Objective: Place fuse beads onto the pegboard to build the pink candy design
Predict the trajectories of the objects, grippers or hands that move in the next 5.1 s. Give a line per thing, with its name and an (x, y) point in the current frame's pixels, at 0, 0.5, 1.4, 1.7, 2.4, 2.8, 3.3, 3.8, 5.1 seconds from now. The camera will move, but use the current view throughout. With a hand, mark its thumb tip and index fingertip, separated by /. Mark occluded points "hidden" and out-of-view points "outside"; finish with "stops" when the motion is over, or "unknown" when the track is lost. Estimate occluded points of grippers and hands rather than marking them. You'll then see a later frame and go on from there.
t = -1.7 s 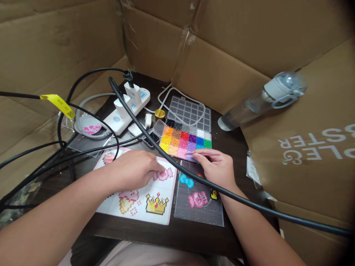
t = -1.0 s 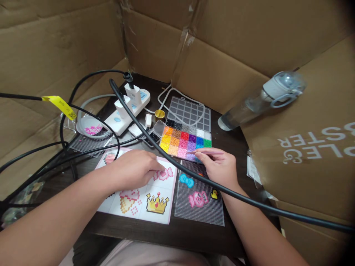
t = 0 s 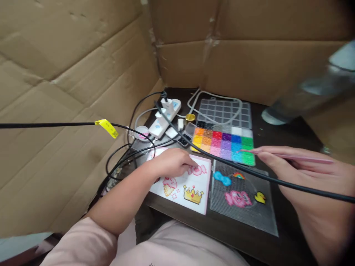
pink tweezers: (286, 156) (289, 210) (279, 212) (279, 213) (278, 213) (300, 195) (239, 148) (238, 149) (281, 213)
right hand: (262, 152)/(262, 151) (267, 200)/(264, 203) (259, 204)/(254, 205) (258, 203)/(253, 205) (257, 203)/(253, 204) (271, 190)/(269, 187) (228, 147)/(227, 148) (228, 148)/(227, 149) (260, 205)/(257, 206)

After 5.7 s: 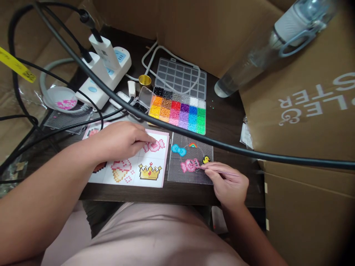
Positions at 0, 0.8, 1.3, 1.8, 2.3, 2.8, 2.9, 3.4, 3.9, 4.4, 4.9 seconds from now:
pink tweezers: (219, 171) (218, 171) (218, 171) (235, 141) (195, 118) (194, 120) (193, 120) (193, 120) (237, 127) (221, 169) (219, 168)
right hand: (206, 168)/(203, 168) (205, 167)/(203, 169) (205, 169)/(203, 169) (220, 140)/(221, 141) (187, 118)/(185, 119) (186, 118)/(184, 120) (186, 119)/(184, 121) (186, 118)/(185, 120) (218, 124)/(215, 128) (208, 165)/(206, 166) (207, 166)/(204, 167)

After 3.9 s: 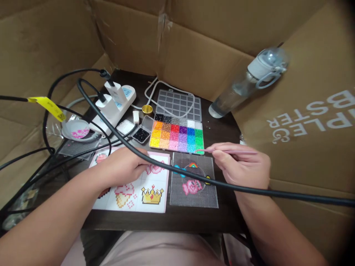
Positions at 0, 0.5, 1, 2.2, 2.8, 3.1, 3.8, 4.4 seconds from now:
pink tweezers: (229, 151) (222, 190) (221, 190) (224, 190) (193, 141) stops
right hand: (212, 148)/(210, 152) (210, 187)/(207, 188) (208, 187)/(206, 188) (212, 187)/(210, 186) (185, 141)/(183, 142) stops

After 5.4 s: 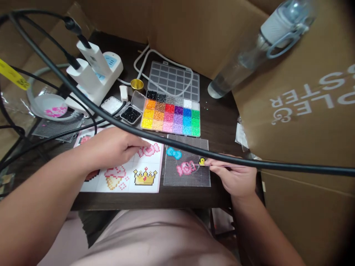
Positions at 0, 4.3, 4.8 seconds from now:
pink tweezers: (221, 166) (214, 166) (212, 166)
right hand: (209, 164)/(208, 165) (201, 168)/(202, 166) (201, 168)/(203, 166)

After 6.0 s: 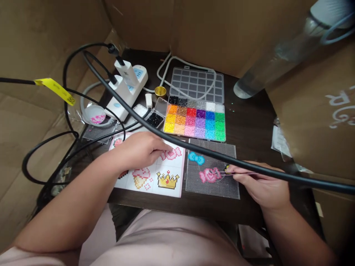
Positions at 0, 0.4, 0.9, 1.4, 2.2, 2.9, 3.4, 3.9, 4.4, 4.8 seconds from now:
pink tweezers: (245, 174) (254, 137) (213, 123) (211, 125) (234, 117) (250, 174) (244, 176) stops
right hand: (230, 174)/(233, 172) (237, 136)/(235, 137) (204, 122)/(202, 125) (202, 125)/(201, 126) (223, 115)/(220, 120) (234, 169)/(234, 173) (226, 176)/(227, 177) (225, 175)/(225, 175) stops

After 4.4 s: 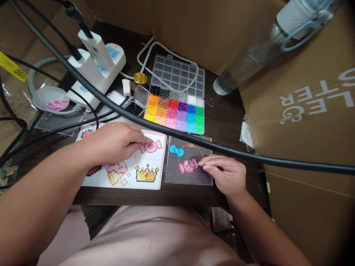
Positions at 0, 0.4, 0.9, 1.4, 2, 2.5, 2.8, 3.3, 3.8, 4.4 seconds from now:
pink tweezers: (216, 166) (216, 165) (216, 166) (216, 166) (216, 165) (216, 165) (217, 165) (214, 118) (195, 119) (193, 120)
right hand: (202, 165)/(201, 166) (202, 165)/(200, 167) (203, 165)/(201, 167) (202, 165)/(201, 165) (202, 165)/(201, 165) (202, 166)/(202, 165) (204, 166)/(205, 166) (200, 120)/(198, 121) (185, 120)/(183, 123) (184, 120)/(183, 123)

